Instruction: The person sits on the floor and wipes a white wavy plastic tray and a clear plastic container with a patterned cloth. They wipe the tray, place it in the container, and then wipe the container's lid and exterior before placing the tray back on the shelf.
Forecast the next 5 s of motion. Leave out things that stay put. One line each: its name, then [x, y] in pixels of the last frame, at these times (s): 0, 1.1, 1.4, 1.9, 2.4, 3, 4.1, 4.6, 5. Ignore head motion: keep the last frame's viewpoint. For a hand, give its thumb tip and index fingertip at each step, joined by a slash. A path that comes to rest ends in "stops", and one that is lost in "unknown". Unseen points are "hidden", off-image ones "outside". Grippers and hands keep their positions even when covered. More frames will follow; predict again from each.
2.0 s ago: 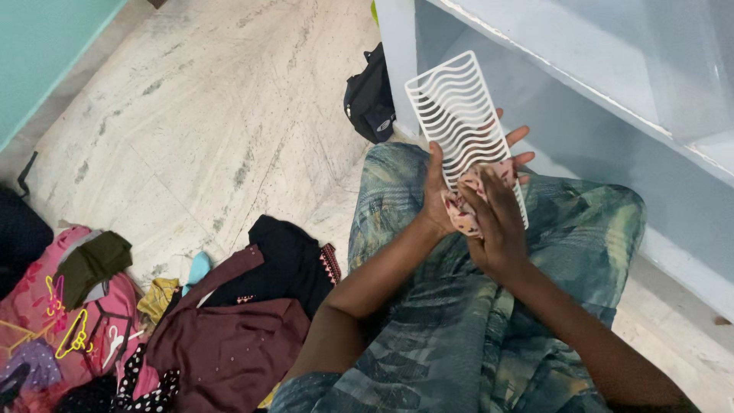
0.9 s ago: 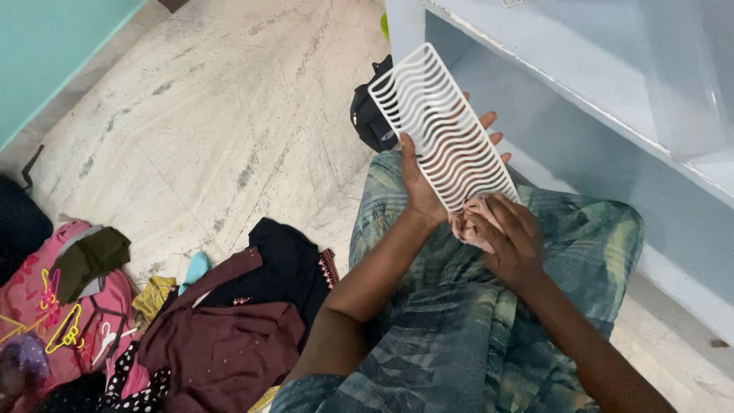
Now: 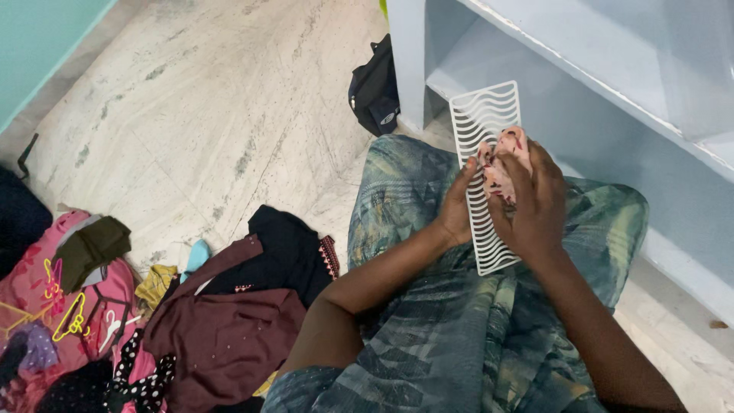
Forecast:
white wavy plastic tray: [491, 178] [503, 196] [478, 152] [478, 148] [494, 170] [572, 194] [584, 241] stops
pink patterned cloth: [503, 163] [524, 123] [461, 220] [489, 216] [541, 116] [563, 212] [573, 259] [587, 261] [576, 260]
left hand: [469, 160]/[504, 153] [479, 182]/[519, 191] [433, 143]/[496, 129] [435, 133]/[504, 121] [458, 161]/[502, 163] [552, 219]/[555, 206] [575, 267]/[565, 249] [591, 267]/[575, 253] [592, 266]/[573, 252]
right hand: [494, 194]/[506, 157] [514, 139]/[526, 116] [465, 234]/[461, 216] [489, 226]/[485, 209] [537, 130]/[544, 102] [454, 216]/[451, 180] [335, 306]/[331, 301] [356, 294]/[348, 291] [357, 293]/[347, 292]

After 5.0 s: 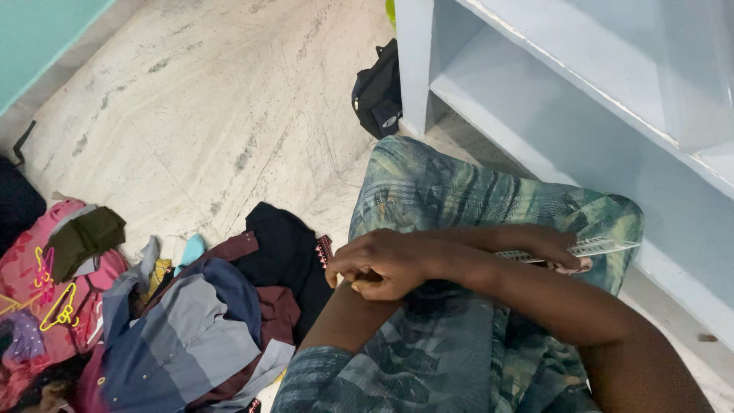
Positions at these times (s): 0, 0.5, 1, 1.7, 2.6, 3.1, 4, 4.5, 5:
white wavy plastic tray: [583, 248] [476, 198] [459, 165] [467, 194] [468, 183] [476, 180] [462, 197] [458, 189] [462, 205]
pink patterned cloth: [573, 266] [495, 186] [435, 215] [463, 150] [496, 146] [466, 184] [462, 158] [499, 149] [461, 176]
left hand: [589, 272]/[571, 259] [489, 178]/[506, 188] [445, 144]/[483, 146] [454, 150]/[492, 156] [449, 154]/[486, 158] [459, 153]/[492, 156] [449, 163]/[472, 167] [431, 141]/[468, 136] [446, 147]/[488, 153]
right hand: [357, 289]/[348, 287] [490, 192]/[496, 162] [447, 229]/[434, 203] [466, 173]/[466, 149] [506, 163]/[503, 144] [481, 204]/[476, 180] [470, 182]/[464, 162] [506, 147]/[510, 137] [465, 198]/[466, 178]

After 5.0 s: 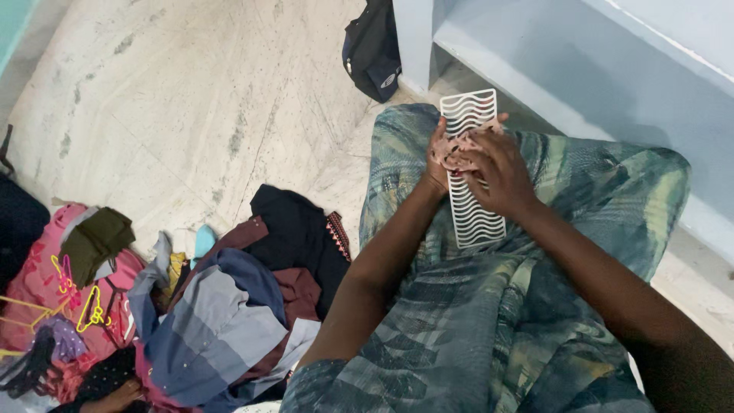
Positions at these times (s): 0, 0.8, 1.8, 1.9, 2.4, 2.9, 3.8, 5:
white wavy plastic tray: [466, 178] [466, 174] [471, 189] [472, 189] [477, 171] [469, 167] [468, 165] [456, 148]
pink patterned cloth: [461, 149] [455, 108] [474, 111] [475, 111] [506, 104] [467, 119] [475, 135] [467, 138]
left hand: [442, 116]/[489, 117] [436, 125]/[473, 124] [459, 130]/[486, 132] [455, 132]/[487, 134] [454, 124]/[491, 131] [439, 120]/[480, 121] [437, 118]/[478, 116] [421, 114]/[469, 101]
right hand: [468, 172]/[467, 151] [464, 126]/[459, 108] [464, 123]/[480, 90] [458, 122]/[479, 90] [503, 114]/[506, 92] [478, 136]/[467, 109] [485, 152]/[474, 122] [469, 157]/[468, 130]

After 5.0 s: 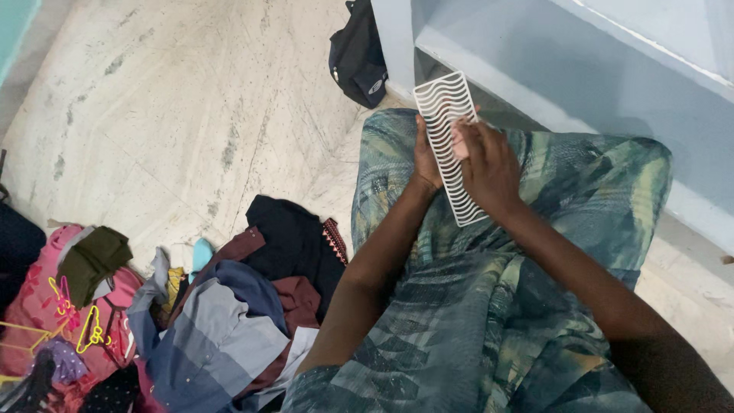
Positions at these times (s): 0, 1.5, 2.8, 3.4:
white wavy plastic tray: [451, 149] [459, 137] [432, 125] [428, 127]
pink patterned cloth: [461, 139] [510, 135] [446, 194] [454, 198]
left hand: [415, 116]/[462, 102] [461, 134]/[480, 124] [417, 126]/[447, 109] [416, 124]/[441, 107]
right hand: [463, 157]/[462, 131] [504, 149]/[516, 121] [450, 197]/[445, 173] [454, 200]/[449, 179]

